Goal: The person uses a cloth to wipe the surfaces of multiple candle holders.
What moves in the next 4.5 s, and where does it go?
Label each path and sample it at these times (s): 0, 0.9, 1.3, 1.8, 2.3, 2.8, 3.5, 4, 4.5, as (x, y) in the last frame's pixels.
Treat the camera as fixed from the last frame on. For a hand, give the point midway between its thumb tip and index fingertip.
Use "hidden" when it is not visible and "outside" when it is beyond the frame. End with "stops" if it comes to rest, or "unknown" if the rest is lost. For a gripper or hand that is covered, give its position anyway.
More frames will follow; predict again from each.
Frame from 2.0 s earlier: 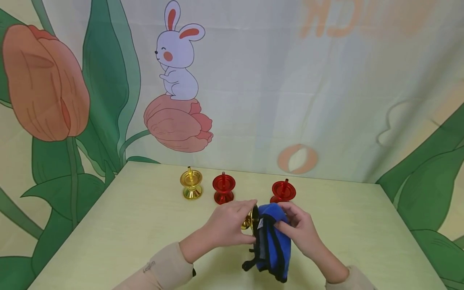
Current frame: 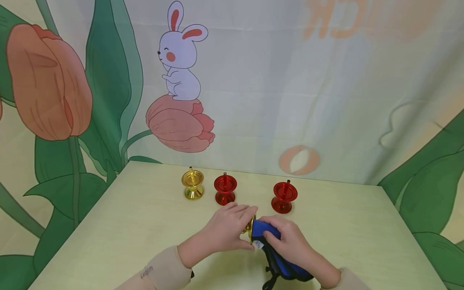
gold candle holder: (246, 230) (244, 230) (242, 226) (245, 229) (244, 228) (239, 223) (236, 228) stops

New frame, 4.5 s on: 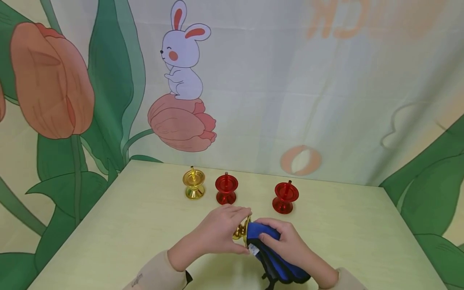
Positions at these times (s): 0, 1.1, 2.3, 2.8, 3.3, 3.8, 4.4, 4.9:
gold candle holder: (240, 230) (232, 221) (236, 232) (236, 235) (236, 237) (242, 226) (237, 233) (241, 225)
left hand: (250, 225) (241, 214) (248, 225) (248, 226) (249, 222) (252, 216) (252, 224) (251, 214)
right hand: (254, 220) (268, 210) (257, 220) (257, 221) (256, 221) (261, 216) (258, 220) (261, 215)

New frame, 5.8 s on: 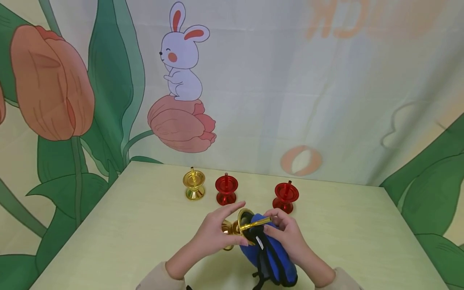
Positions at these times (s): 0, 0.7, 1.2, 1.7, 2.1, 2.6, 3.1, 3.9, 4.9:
blue cloth with black trim: (271, 253) (270, 254) (274, 256) (276, 250) (274, 245) (254, 249) (256, 251) (259, 247) (260, 249)
gold candle holder: (237, 230) (240, 224) (236, 236) (239, 244) (235, 228) (235, 222) (239, 228) stops
left hand: (247, 215) (250, 218) (250, 228) (248, 230) (236, 209) (234, 206) (238, 207) (237, 205) (234, 204)

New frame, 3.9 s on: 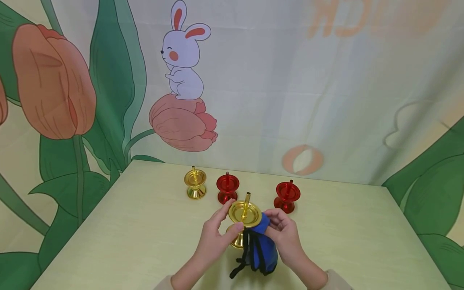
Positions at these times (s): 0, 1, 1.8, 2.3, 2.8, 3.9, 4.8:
gold candle holder: (243, 223) (242, 225) (242, 235) (245, 223) (242, 226) (245, 224) (248, 226)

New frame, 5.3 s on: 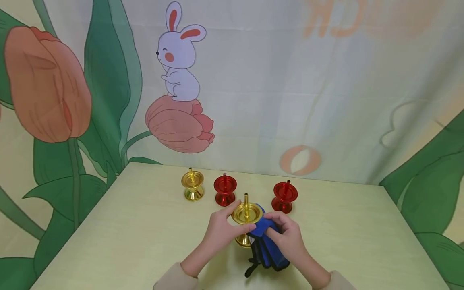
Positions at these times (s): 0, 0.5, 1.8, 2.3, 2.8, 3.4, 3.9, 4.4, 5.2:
blue cloth with black trim: (268, 242) (278, 236) (287, 238) (299, 235) (309, 234) (317, 236) (315, 236) (322, 230) (289, 224)
gold candle holder: (246, 222) (249, 203) (255, 193) stops
red candle holder: (284, 197) (284, 197) (284, 197) (284, 197) (284, 197) (284, 197) (289, 198) (285, 207) (269, 225)
left hand: (247, 206) (249, 190) (252, 184) (263, 175) (282, 182) (283, 189) (285, 190) (284, 198) (271, 210)
right hand: (261, 216) (274, 209) (285, 211) (296, 207) (308, 206) (318, 209) (316, 209) (325, 203) (290, 203)

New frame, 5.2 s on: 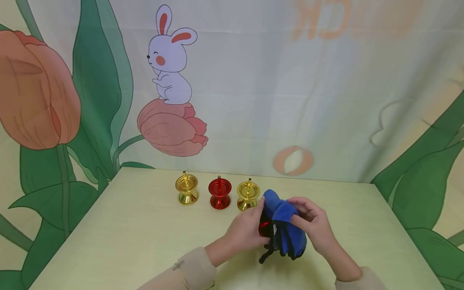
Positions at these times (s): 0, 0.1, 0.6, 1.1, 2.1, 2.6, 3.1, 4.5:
blue cloth with black trim: (283, 226) (283, 227) (276, 229) (284, 245) (285, 243) (288, 252) (289, 253) (282, 254)
red candle holder: (264, 227) (263, 227) (261, 229) (260, 231) (253, 228) (256, 229) (256, 228) (252, 231)
left hand: (265, 211) (265, 211) (264, 213) (268, 220) (263, 223) (267, 223) (266, 225) (260, 225)
right hand: (284, 204) (280, 205) (272, 211) (273, 215) (272, 222) (270, 216) (271, 216) (266, 220)

